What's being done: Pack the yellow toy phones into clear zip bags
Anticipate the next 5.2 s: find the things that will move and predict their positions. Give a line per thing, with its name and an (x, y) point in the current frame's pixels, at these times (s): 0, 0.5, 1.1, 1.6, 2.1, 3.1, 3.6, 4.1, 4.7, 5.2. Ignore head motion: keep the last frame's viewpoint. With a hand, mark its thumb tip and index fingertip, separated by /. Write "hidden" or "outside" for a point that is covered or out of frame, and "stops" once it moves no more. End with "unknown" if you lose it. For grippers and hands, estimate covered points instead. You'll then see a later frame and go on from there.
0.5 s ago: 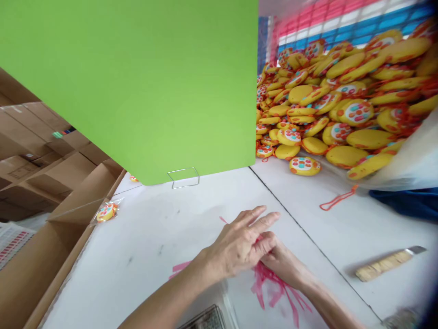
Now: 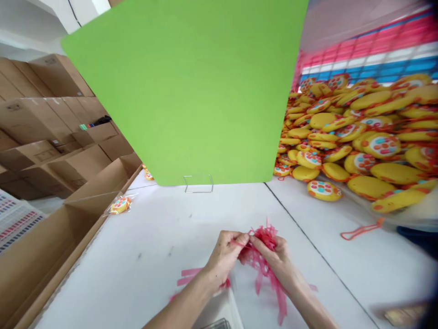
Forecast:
bunch of pink plastic strips: (264, 247) (260, 248) (249, 247) (234, 252) (236, 256) (242, 253) (243, 254) (232, 258) (228, 267) (187, 296)
left hand: (252, 231)/(250, 249) (252, 250)/(247, 253) (267, 273)/(268, 265) (242, 261)/(235, 263) (230, 251)/(232, 254) (233, 252)/(228, 272) (229, 259)/(235, 267) (211, 249)/(218, 256) (217, 253)/(225, 257) (187, 265)/(203, 267)
right hand: (250, 236)/(253, 248) (246, 222)/(260, 235) (239, 220)/(252, 233) (224, 252)/(225, 248) (227, 259)/(240, 272) (225, 243)/(232, 253) (227, 236)/(243, 253) (221, 260)/(236, 266) (213, 243)/(214, 258) (180, 259)/(193, 284)

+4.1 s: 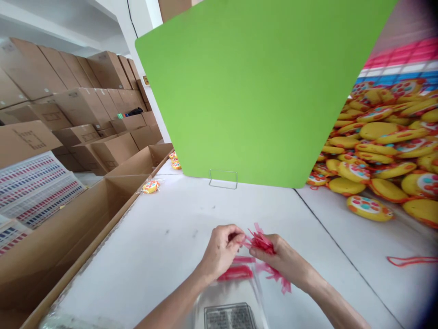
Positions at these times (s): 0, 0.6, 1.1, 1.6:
bunch of pink plastic strips: (264, 249) (261, 254) (223, 269) outside
left hand: (243, 236)/(248, 244) (249, 240)/(256, 246) (222, 244)/(236, 249) outside
right hand: (251, 248)/(267, 257) (248, 230)/(246, 244) (220, 235)/(229, 260) outside

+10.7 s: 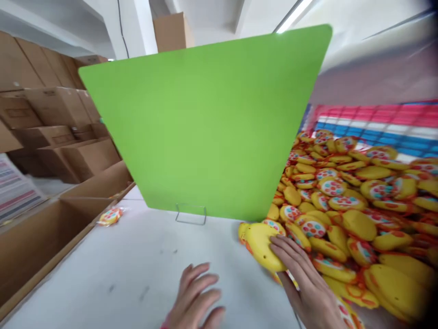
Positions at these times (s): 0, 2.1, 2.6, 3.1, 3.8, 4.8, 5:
yellow duck toy phone: (264, 246) outside outside (170, 307) (156, 266) stops
yellow duck toy phone: hidden (274, 281) (274, 281) (271, 266) outside outside outside
right hand: (280, 266)/(270, 244) outside outside (271, 270)/(269, 252) outside/(196, 318) outside outside

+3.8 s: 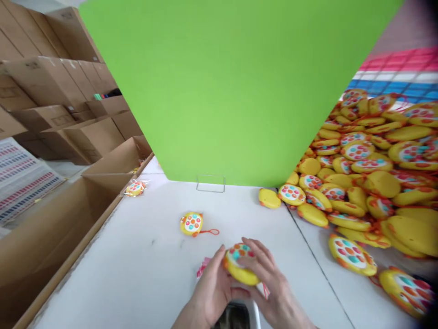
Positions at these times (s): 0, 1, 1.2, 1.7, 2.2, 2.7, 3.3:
yellow duck toy phone: (242, 263) (246, 308) (244, 298) (237, 285) (228, 272) (209, 234) (211, 238)
yellow duck toy phone: (409, 292) (409, 292) (409, 292) (409, 292) (409, 292) (410, 292) (308, 277)
left hand: (226, 247)/(241, 251) (247, 297)/(242, 284) (236, 275)/(234, 271) (243, 294)/(231, 262) (235, 278)/(218, 251) (207, 240)/(206, 233) (249, 259)/(260, 269)
right hand: (253, 275)/(242, 256) (251, 294)/(241, 284) (252, 275)/(242, 267) (240, 270)/(236, 256) (272, 277)/(262, 269) (388, 291)/(407, 280) (331, 297)/(313, 267)

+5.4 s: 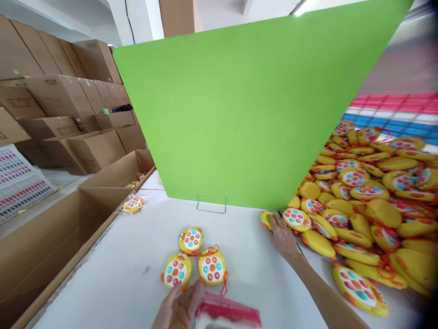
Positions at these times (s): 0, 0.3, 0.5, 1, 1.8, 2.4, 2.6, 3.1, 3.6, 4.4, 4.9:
yellow duck toy phone: (268, 221) (256, 245) (244, 271) (252, 320) outside outside outside (203, 261) stops
yellow duck toy phone: (296, 218) (296, 218) (296, 218) (296, 218) (296, 218) (296, 218) (296, 218) (296, 218) (268, 243) (259, 300) (258, 314)
left hand: (186, 283)/(193, 280) (211, 285)/(215, 282) (223, 274)/(222, 265) (244, 307)/(243, 287) outside/(244, 310) outside/(231, 308) outside/(224, 306) (202, 267)/(205, 262) (238, 267)/(238, 268) (255, 292)/(250, 277) (257, 312)/(249, 294)
right hand: (266, 221)/(268, 215) (264, 242)/(261, 240) (259, 265)/(248, 258) (257, 310)/(249, 281) outside/(248, 302) outside/(267, 309) outside/(269, 324) (298, 254)/(296, 240) (272, 253)/(265, 228) (270, 300)/(260, 280) (264, 307)/(254, 283)

